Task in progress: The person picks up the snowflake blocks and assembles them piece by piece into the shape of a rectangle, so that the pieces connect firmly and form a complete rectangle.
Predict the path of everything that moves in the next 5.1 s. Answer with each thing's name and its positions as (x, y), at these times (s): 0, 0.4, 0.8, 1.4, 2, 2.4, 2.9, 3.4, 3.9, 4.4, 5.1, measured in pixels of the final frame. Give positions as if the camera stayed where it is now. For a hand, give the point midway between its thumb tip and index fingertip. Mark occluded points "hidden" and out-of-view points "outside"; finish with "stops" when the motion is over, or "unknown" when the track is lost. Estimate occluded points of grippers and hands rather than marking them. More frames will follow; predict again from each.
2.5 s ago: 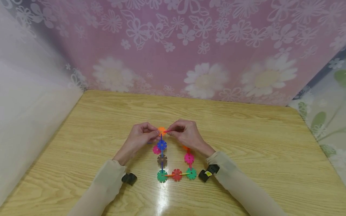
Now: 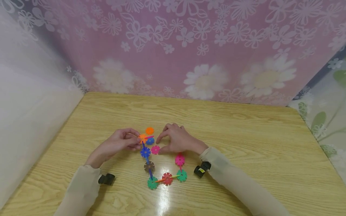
multicolored snowflake block frame: (163, 163) (163, 162) (165, 160) (179, 158) (186, 157) (186, 157) (187, 157) (187, 157) (188, 156) (188, 155) (185, 156)
magenta snowflake block: (149, 137) (150, 136) (157, 133) (177, 130) (183, 129) (183, 130) (183, 129) (182, 130) (182, 128) (181, 128) (175, 130)
pink snowflake block: (156, 150) (157, 146) (169, 135) (188, 128) (191, 130) (189, 131) (189, 129) (189, 130) (188, 128) (187, 128) (181, 130)
left hand: (146, 139) (147, 137) (154, 133) (174, 129) (180, 128) (180, 129) (180, 129) (180, 129) (179, 130) (178, 129) (172, 130)
right hand: (163, 149) (163, 147) (175, 135) (195, 127) (199, 128) (197, 129) (196, 127) (195, 128) (195, 125) (192, 125) (200, 135)

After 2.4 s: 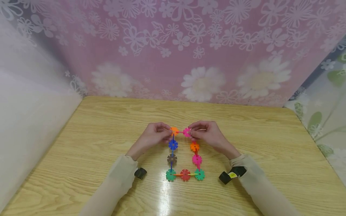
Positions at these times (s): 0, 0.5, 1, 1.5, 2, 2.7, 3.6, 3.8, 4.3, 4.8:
magenta snowflake block: (181, 132) (181, 131) (180, 132) (179, 130) (179, 130) (173, 132) (174, 137) stops
pink snowflake block: (187, 133) (187, 131) (187, 132) (186, 130) (184, 130) (178, 132) (180, 138) stops
left hand: (178, 131) (178, 131) (178, 131) (177, 132) (176, 131) (170, 133) (167, 136) (156, 136) (154, 144) (154, 143)
right hand: (195, 131) (194, 129) (193, 129) (192, 127) (190, 127) (198, 136) (200, 135) (201, 136) (203, 137) (203, 139)

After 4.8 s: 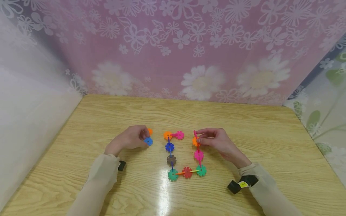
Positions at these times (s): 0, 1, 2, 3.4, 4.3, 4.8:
light blue snowflake block: (148, 142) (187, 124) (192, 125) (193, 128) (194, 126) (195, 126)
left hand: (155, 141) (190, 122) (196, 123) (197, 126) (195, 124) (165, 121)

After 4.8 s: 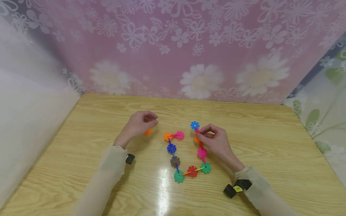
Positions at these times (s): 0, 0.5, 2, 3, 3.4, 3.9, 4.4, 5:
orange snowflake block: (148, 132) (147, 131) (173, 126) (185, 129) (187, 130) stops
left hand: (164, 121) (153, 131) (176, 127) (189, 131) (191, 131) (192, 132) (193, 132) (184, 132)

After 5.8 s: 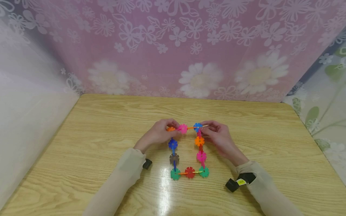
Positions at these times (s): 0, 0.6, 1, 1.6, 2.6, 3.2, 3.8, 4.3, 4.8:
magenta snowflake block: (177, 129) (178, 125) (179, 125) (179, 126) (180, 127) (179, 127) (176, 130) (171, 136) (168, 141)
pink snowflake block: (183, 128) (183, 124) (184, 124) (186, 126) (187, 127) (186, 126) (181, 130) (176, 135) (173, 139)
light blue snowflake block: (198, 127) (200, 124) (200, 124) (200, 125) (201, 128) (199, 127) (193, 127) (187, 131) (184, 133)
orange snowflake block: (191, 128) (192, 124) (193, 124) (193, 126) (194, 128) (192, 126) (188, 129) (182, 133) (179, 136)
left hand: (186, 131) (188, 125) (187, 126) (190, 125) (192, 128) (191, 128) (183, 131) (174, 135) (171, 142)
right hand: (205, 127) (207, 123) (207, 123) (202, 124) (200, 128) (200, 129) (202, 131) (215, 158) (216, 164)

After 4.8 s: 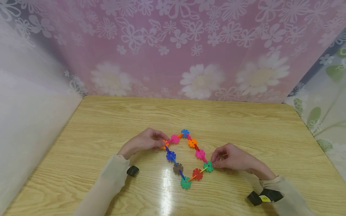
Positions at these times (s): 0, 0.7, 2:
multicolored snowflake block frame: (187, 157) (187, 155) (190, 134)
pink snowflake block: (175, 139) (172, 141) (172, 130)
light blue snowflake block: (185, 133) (180, 132) (173, 118)
orange snowflake block: (180, 136) (176, 137) (173, 124)
left hand: (172, 143) (170, 148) (177, 135)
right hand: (217, 164) (216, 153) (213, 122)

